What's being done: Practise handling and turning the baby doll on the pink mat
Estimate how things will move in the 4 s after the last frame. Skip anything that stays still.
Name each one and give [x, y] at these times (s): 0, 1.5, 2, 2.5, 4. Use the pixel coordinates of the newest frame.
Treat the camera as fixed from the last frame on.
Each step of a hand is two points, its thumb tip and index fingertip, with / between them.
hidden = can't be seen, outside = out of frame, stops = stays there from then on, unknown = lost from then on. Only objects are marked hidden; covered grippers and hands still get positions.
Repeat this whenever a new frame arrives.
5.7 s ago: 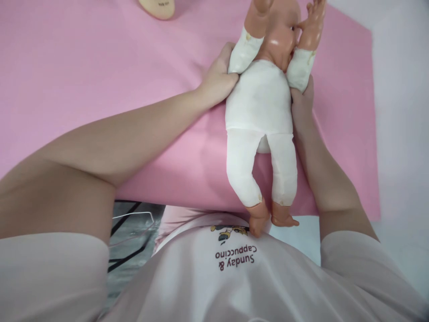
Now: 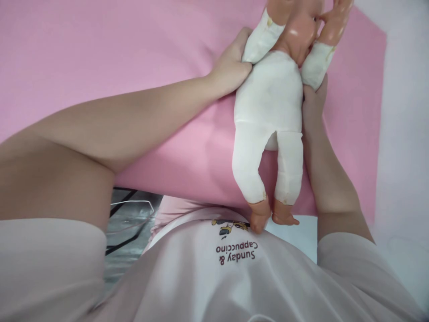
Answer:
left hand: [256, 72]/[256, 46] [244, 67]/[256, 45] [244, 66]/[257, 43] [241, 66]/[257, 44] [236, 66]/[255, 43]

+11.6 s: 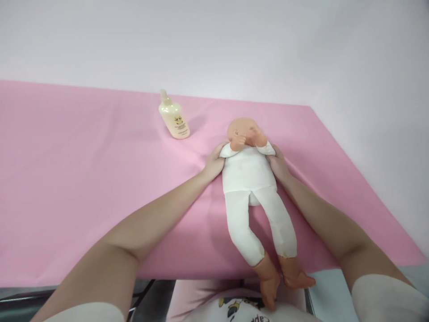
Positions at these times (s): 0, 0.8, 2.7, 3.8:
left hand: [229, 157]/[231, 145] [226, 158]/[231, 145] [202, 138]/[190, 132] [261, 122]/[260, 110]

